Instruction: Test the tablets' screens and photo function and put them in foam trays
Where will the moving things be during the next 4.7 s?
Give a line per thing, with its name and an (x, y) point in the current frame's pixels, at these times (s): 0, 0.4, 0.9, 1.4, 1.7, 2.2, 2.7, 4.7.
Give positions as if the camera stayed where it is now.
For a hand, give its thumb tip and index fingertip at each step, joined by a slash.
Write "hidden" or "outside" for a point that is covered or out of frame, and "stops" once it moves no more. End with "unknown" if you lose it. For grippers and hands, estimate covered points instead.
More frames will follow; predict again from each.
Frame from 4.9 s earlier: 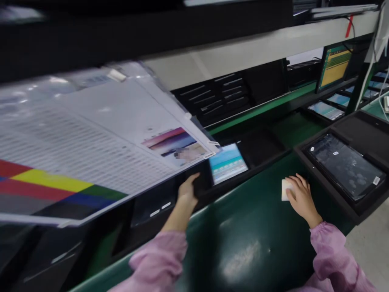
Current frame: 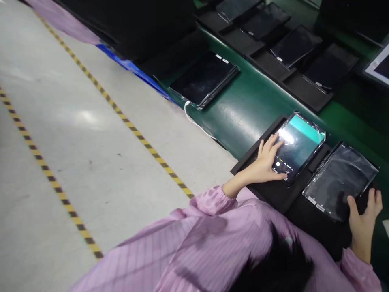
tablet in clear film: (296, 148) (299, 148) (300, 148) (297, 148) (298, 148) (293, 148) (283, 155) outside
tablet in clear film: (340, 182) (340, 181) (340, 178) (341, 179) (341, 179) (334, 180) (331, 185) outside
black foam tray: (307, 178) (307, 178) (307, 178) (307, 178) (307, 178) (309, 177) (305, 180) outside
white sponge block: (387, 229) (387, 229) (387, 229) (387, 229) (387, 229) (387, 229) (387, 229) outside
left hand: (287, 177)/(285, 140) (290, 173)/(286, 138) (286, 174)/(285, 137) (278, 174)/(280, 136) (277, 172)/(278, 136) (289, 114)/(287, 113) (281, 118)/(281, 123) outside
right hand: (347, 197)/(370, 187) (339, 202)/(370, 188) (332, 208)/(368, 189) (321, 204)/(362, 187) (320, 203)/(361, 186) (357, 189)/(375, 181) (374, 185)/(366, 177) (375, 214)/outside

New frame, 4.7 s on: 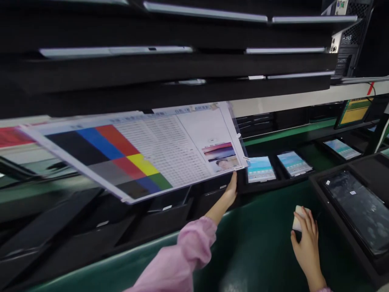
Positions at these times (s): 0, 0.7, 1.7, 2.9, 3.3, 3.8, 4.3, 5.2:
tablet in clear film: (168, 200) (168, 200) (168, 200) (199, 280) (193, 291) (195, 291) (194, 288) outside
tablet in clear film: (218, 186) (218, 186) (218, 186) (269, 225) (267, 226) (267, 226) (269, 220) (270, 218)
black foam tray: (191, 203) (205, 202) outside outside stops
left hand: (240, 169)/(248, 172) (211, 218)/(209, 213) outside (203, 238)/(201, 227) (202, 240)/(199, 229) (140, 276)/(134, 264) outside/(133, 270) (171, 265)/(159, 243)
right hand: (294, 230)/(293, 213) (296, 230)/(297, 216) (282, 229)/(283, 206) (254, 212)/(262, 199) stops

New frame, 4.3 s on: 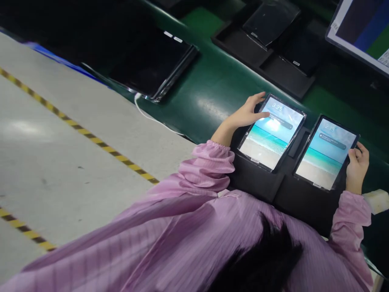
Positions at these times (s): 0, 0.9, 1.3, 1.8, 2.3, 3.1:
left hand: (268, 115)/(265, 92) (288, 117)/(287, 93) (301, 122)/(312, 107) (303, 123)/(312, 107) (254, 140)/(246, 117) (260, 160)/(254, 127)
right hand: (349, 149)/(356, 144) (350, 149)/(357, 144) (350, 149)/(359, 142) (327, 179)/(357, 157) (326, 179)/(356, 157) (323, 181)/(355, 157)

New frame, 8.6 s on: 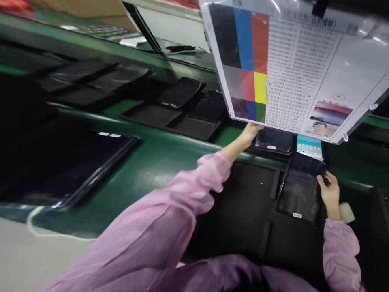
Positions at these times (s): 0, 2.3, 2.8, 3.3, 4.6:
tablet in clear film: (274, 140) (245, 191) (245, 193) (251, 188) (251, 193)
tablet in clear film: (301, 188) (293, 188) (297, 207) (298, 202) (301, 204)
right hand: (319, 175)/(324, 172) (264, 214)/(261, 198) (281, 228)/(292, 193) (281, 238)/(296, 196) (323, 190)/(326, 178)

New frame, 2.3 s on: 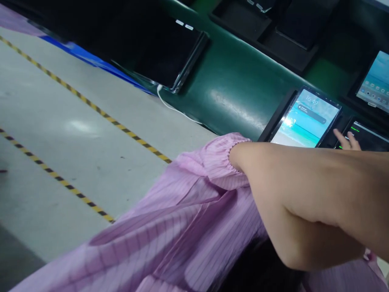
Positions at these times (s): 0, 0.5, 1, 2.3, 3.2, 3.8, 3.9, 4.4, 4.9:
tablet in clear film: (305, 123) (305, 126) (302, 125) (297, 130) (294, 130) (297, 130) (296, 130) (294, 130) (303, 131)
tablet in clear film: (367, 140) (357, 158) (357, 156) (352, 158) (350, 161) (350, 161) (349, 160) (346, 161) hidden
black foam tray: (328, 142) (328, 142) (323, 151) (321, 156) (320, 157) stops
right hand: (319, 150)/(319, 136) (333, 169)/(353, 145) (326, 175)/(355, 149) outside (382, 154)/(386, 150) (388, 154)/(388, 152) stops

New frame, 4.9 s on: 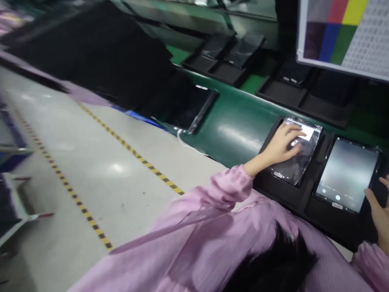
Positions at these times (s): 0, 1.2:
left hand: (300, 146)/(307, 138) (286, 185)/(294, 175)

